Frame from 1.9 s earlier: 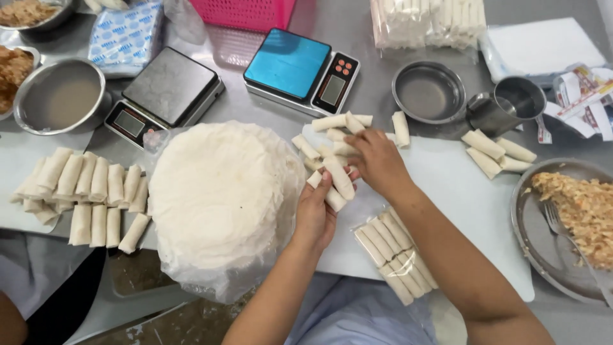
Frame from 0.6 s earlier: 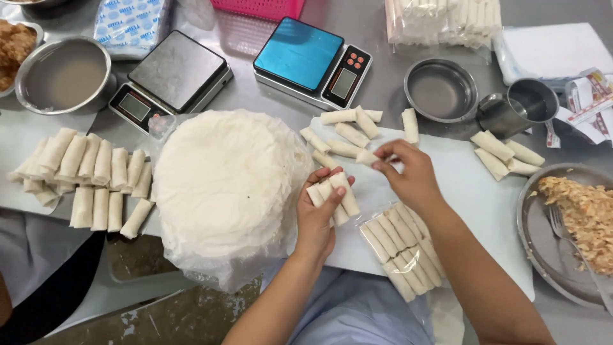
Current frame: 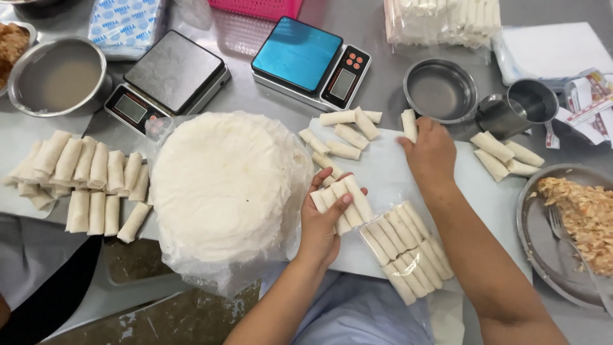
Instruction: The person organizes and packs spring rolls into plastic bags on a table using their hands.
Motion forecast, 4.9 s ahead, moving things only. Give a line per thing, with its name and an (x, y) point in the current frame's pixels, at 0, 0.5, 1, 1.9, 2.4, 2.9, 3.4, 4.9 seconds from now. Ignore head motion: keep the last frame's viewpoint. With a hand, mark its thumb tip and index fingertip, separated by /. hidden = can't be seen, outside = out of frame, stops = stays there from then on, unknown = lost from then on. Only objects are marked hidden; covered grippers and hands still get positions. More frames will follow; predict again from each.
clear plastic bag: hidden hidden hidden hidden hidden (346, 222) (440, 224) (397, 209)
bunch of spring rolls: (341, 203) (368, 208) (386, 222) (378, 216) (403, 220) (504, 226) (532, 250) (461, 285)
spring roll: (409, 125) (397, 203) (419, 218) (466, 165) (439, 170) stops
left hand: (352, 195)/(331, 171) (376, 204)/(353, 174) (398, 220)/(369, 188) (394, 215)/(368, 180) (417, 226)/(387, 186) (374, 189)/(370, 171) (395, 230)/(397, 236) (397, 248)/(411, 238)
right hand: (401, 139)/(419, 125) (400, 213)/(406, 193) (410, 227)/(420, 205) (462, 172)/(474, 162) (423, 234)/(436, 209) (498, 249)/(534, 215) (527, 271)/(562, 246) (467, 311)/(483, 264)

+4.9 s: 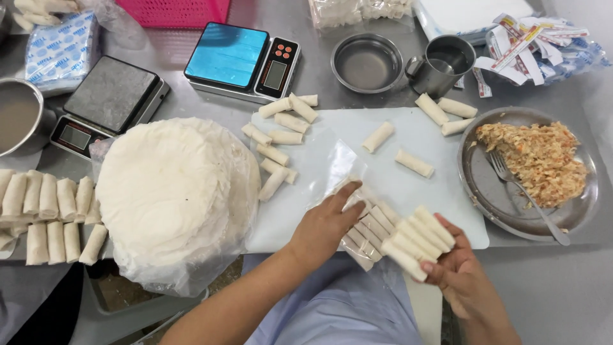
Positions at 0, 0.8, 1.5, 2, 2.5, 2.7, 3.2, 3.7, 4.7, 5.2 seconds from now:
filled bag of spring rolls: (369, 230) (369, 230) (369, 230) (369, 230) (369, 230) (369, 230) (369, 230) (369, 230) (369, 230) (351, 222)
clear plastic bag: (343, 182) (350, 173) (357, 200) (369, 205) (378, 209) (382, 212) (383, 260) (220, 264) (353, 251) (316, 255)
bunch of spring rolls: (418, 242) (391, 219) (378, 201) (374, 203) (361, 184) (362, 188) (348, 253) (185, 277) (324, 258) (292, 260)
spring roll: (273, 184) (273, 184) (273, 184) (273, 184) (273, 184) (273, 184) (273, 184) (272, 189) (356, 227) (285, 227)
left hand: (350, 220)/(359, 206) (356, 216)/(372, 199) (385, 239)/(405, 210) (389, 251)/(420, 225) (401, 279)/(413, 272) (382, 302)/(420, 279) (323, 243)/(344, 227) (148, 279)/(159, 244) (288, 229)/(327, 220) (261, 228)/(303, 218)
right hand: (424, 266)/(437, 219) (389, 238)/(400, 199) (391, 237)/(409, 203) (386, 229)/(396, 193) (350, 216)/(390, 167) (349, 221)/(389, 165) (359, 271)/(348, 220) (286, 189)/(274, 178) (380, 239)/(383, 225) (387, 217)/(398, 201)

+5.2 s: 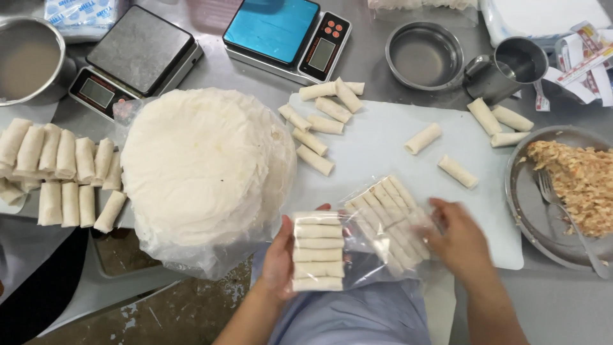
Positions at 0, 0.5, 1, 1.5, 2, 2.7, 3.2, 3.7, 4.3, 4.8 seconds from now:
filled bag of spring rolls: (393, 224) (457, 216) (467, 216) stops
clear plastic bag: (340, 249) (388, 224) (381, 229) (381, 229) (381, 229) (381, 229) (381, 229) (381, 229) (381, 229) hidden
bunch of spring rolls: (318, 252) (386, 217) (380, 218) stops
bunch of spring rolls: hidden hidden (330, 169) (352, 194) (328, 195) (319, 193) (331, 178) (314, 193) (347, 198) (378, 213)
spring roll: (422, 138) (422, 138) (422, 138) (422, 138) (338, 191) hidden hidden hidden hidden hidden
spring roll: (458, 172) (458, 172) (467, 144) (358, 193) hidden hidden hidden hidden hidden hidden
left hand: (293, 216)/(335, 210) (378, 187)/(389, 165) (326, 161)/(336, 150) (354, 179)/(360, 167) (320, 179)/(325, 169) (318, 178)/(316, 166) (339, 179)/(317, 156) (322, 188)/(304, 166) (353, 201)/(331, 168) (339, 205)/(361, 184)
right hand: (420, 221)/(431, 205) (485, 178)/(484, 167) (456, 152)/(466, 146) (397, 172)/(390, 159) (338, 174)/(338, 166) (333, 147)/(335, 138) (353, 180)/(355, 159) (333, 119)/(345, 104) (382, 203)/(386, 178) (376, 242)/(424, 188)

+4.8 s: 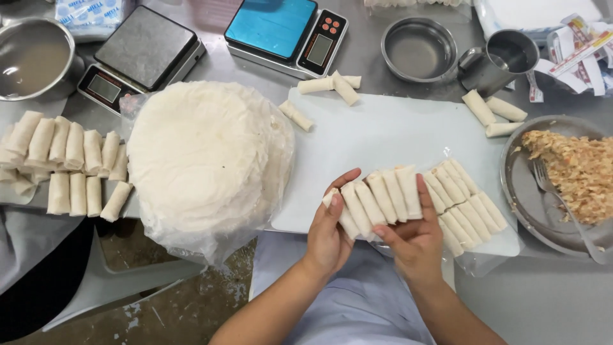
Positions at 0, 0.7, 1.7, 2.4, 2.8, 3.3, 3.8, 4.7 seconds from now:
clear plastic bag: hidden hidden (387, 211) (391, 215) (393, 217) (391, 217) (381, 196) (378, 195)
bunch of spring rolls: (376, 201) (376, 201) (376, 201) (376, 201) (376, 201) (376, 201) (375, 171) (374, 166)
bunch of spring rolls: (375, 199) (382, 206) (544, 206) (426, 275) (418, 281) (410, 251) (393, 212) (389, 205)
left hand: (337, 190)/(358, 171) (364, 206)/(362, 180) (385, 241)/(383, 200) (397, 262)/(395, 265) (399, 281)/(391, 286) (398, 285)/(398, 282) (392, 260)/(392, 258) (378, 263)/(386, 256)
right hand: (374, 228)/(420, 175) (389, 224)/(424, 181) (524, 234)/(576, 200) (417, 298)/(440, 265) (400, 307)/(437, 273) (410, 275)/(427, 245) (407, 252)/(421, 248) (396, 239)/(422, 199)

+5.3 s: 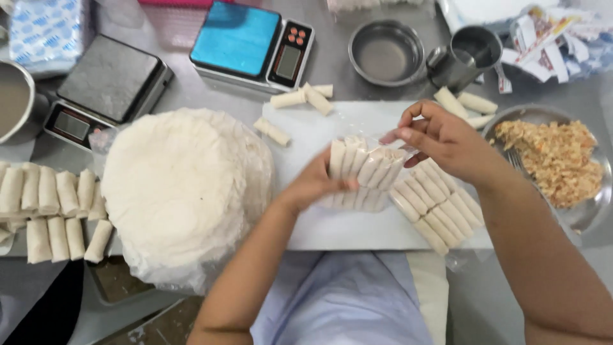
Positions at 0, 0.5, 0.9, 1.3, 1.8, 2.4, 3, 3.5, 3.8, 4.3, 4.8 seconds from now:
clear plastic bag: (364, 172) (360, 184) (373, 213) (363, 211) (398, 230) (420, 191) stops
bunch of spring rolls: (356, 196) (331, 198) (345, 221) (334, 220) (368, 227) (412, 180) stops
bunch of spring rolls: (367, 165) (381, 178) (395, 211) (385, 208) (425, 237) (451, 210) stops
bunch of spring rolls: hidden hidden hidden hidden hidden hidden (357, 165) (359, 169) (366, 177) (353, 161) (302, 167)
spring roll: (450, 103) (450, 103) (450, 103) (450, 103) (450, 103) (449, 100) (362, 162) hidden hidden hidden hidden
spring roll: (481, 122) (481, 122) (481, 122) (481, 122) (481, 122) (481, 122) (481, 122) (404, 150) (376, 170) hidden hidden
spring roll: (477, 103) (477, 103) (477, 103) (477, 103) (477, 103) (477, 103) (477, 103) (477, 103) (477, 103) (374, 155) (315, 157)
left hand: (354, 176)/(358, 137) (286, 183)/(350, 166) (310, 198)/(366, 191) (300, 195)/(361, 187) (325, 186)/(377, 193) (279, 138)/(284, 129) (360, 157)/(358, 141) (361, 155)/(362, 141) (360, 158)/(369, 149) (358, 157)/(343, 135) (302, 157)/(288, 142)
right hand: (403, 144)/(405, 133) (421, 184)/(413, 175) (465, 232)/(424, 175) (418, 214)/(418, 184) (467, 225)/(458, 241) (447, 109)/(461, 101) (376, 176)/(379, 159) (406, 150)/(401, 121) (428, 138)/(426, 129) (376, 165)/(379, 138) (320, 110)/(320, 90)

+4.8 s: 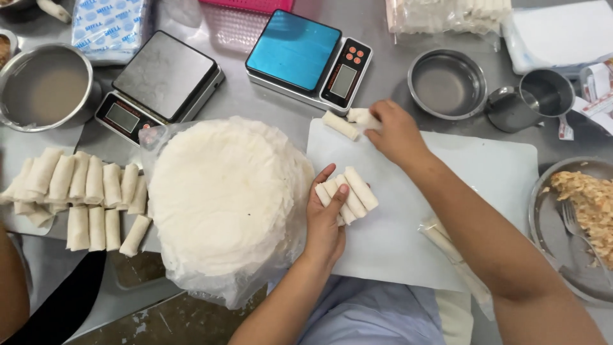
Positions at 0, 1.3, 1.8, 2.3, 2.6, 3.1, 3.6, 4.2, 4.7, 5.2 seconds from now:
bunch of spring rolls: (346, 196) (376, 196) (372, 196) (286, 242) (294, 246) (377, 256) (499, 247) (395, 253) (417, 272) (414, 272)
clear plastic bag: hidden hidden (557, 41) (414, 234) (361, 208) (358, 206) (354, 216) (356, 210) (362, 212) (361, 218)
spring roll: (368, 120) (396, 190) hidden hidden hidden hidden hidden hidden hidden hidden
left hand: (349, 186)/(334, 167) (379, 191)/(369, 165) (375, 192)/(364, 166) (286, 249)/(262, 206) (302, 250)/(273, 214) (368, 260)/(357, 225) (338, 283)/(352, 270) (374, 242)/(366, 258) (378, 268)/(408, 242) (386, 274)/(409, 243)
right hand: (367, 137)/(370, 117) (530, 56)/(541, 61) (536, 52)/(548, 57) (412, 165)/(407, 177) (370, 166)/(365, 142) (368, 285)/(401, 232) (492, 279)/(535, 227) (393, 274)/(410, 229) (425, 298)/(425, 244) (408, 291)/(416, 249)

